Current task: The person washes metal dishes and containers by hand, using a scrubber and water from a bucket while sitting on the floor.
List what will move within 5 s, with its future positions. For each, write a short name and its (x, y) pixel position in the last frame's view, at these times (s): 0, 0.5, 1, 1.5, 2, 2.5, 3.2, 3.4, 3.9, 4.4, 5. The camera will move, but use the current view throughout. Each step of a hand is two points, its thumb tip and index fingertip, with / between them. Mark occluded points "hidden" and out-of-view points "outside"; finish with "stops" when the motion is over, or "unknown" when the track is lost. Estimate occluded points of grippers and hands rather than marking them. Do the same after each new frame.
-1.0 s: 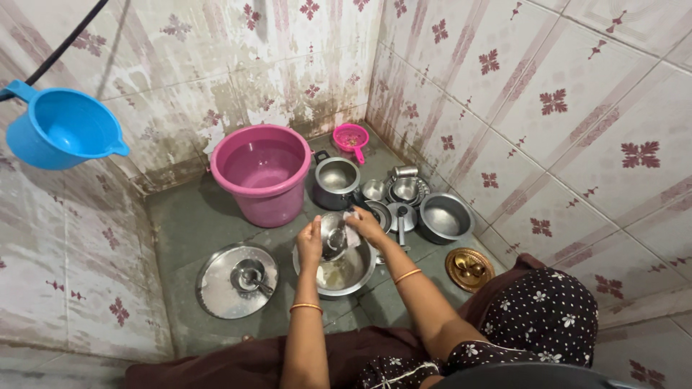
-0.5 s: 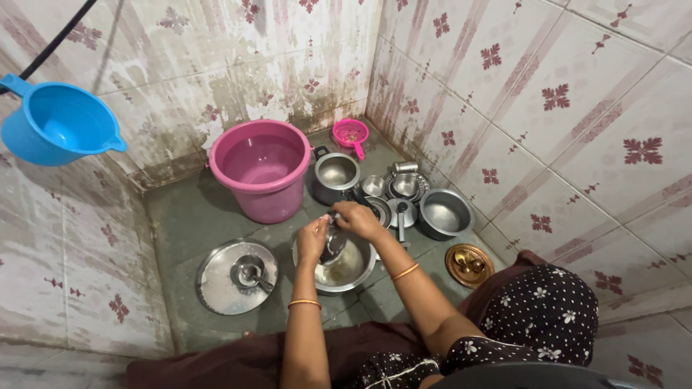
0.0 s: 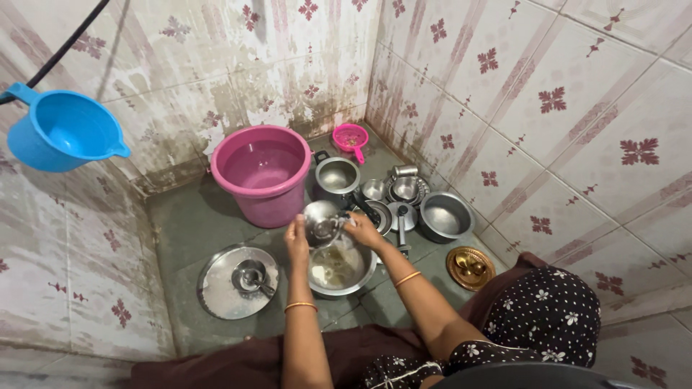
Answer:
small round steel lid: (321, 223) (330, 239) (316, 223) (323, 217) (333, 224) (331, 221) (330, 223) (327, 222) (343, 228) (316, 220) (301, 239)
dish scrubber pad: (345, 220) (342, 220) (339, 228) (333, 219) (335, 220) (340, 215) (353, 222) (350, 218) (351, 201) (346, 230) (297, 227)
left hand: (298, 218)/(308, 220) (321, 222)/(325, 227) (288, 219)/(300, 216) (304, 218)/(314, 220) (318, 219)/(321, 216) (312, 219)/(317, 217) (306, 219)/(315, 217) (300, 219)/(310, 217) (324, 218)/(334, 221) (287, 224)/(290, 217) (285, 229)/(300, 214)
right hand: (341, 225)/(341, 213) (339, 225)/(339, 218) (336, 234)/(341, 218) (326, 221)/(336, 210) (329, 217)/(342, 203) (330, 221)/(342, 202) (343, 222)/(348, 210) (339, 227)/(347, 212) (343, 204)/(358, 193) (340, 219)/(338, 219) (298, 249)/(301, 224)

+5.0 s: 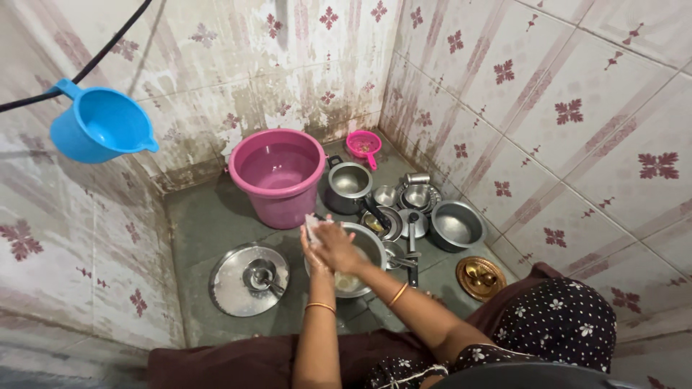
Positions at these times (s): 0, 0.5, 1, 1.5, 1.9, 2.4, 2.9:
small round steel lid: (318, 240) (312, 237) (309, 237) (291, 252) (250, 296) (234, 282) (232, 282)
dish scrubber pad: (314, 228) (305, 246) (314, 237) (308, 252) (390, 228) (424, 241) hidden
left hand: (301, 230)/(316, 215) (289, 233)/(305, 215) (295, 234)/(305, 217) (266, 248)/(274, 233) (223, 308)/(229, 299) (241, 285)/(233, 289) (298, 240)/(296, 236)
right hand: (313, 250)/(317, 225) (312, 258)/(302, 243) (307, 255)/(315, 223) (311, 255)/(308, 249) (391, 220)/(395, 217) (421, 241)/(424, 236) (385, 253)/(384, 247)

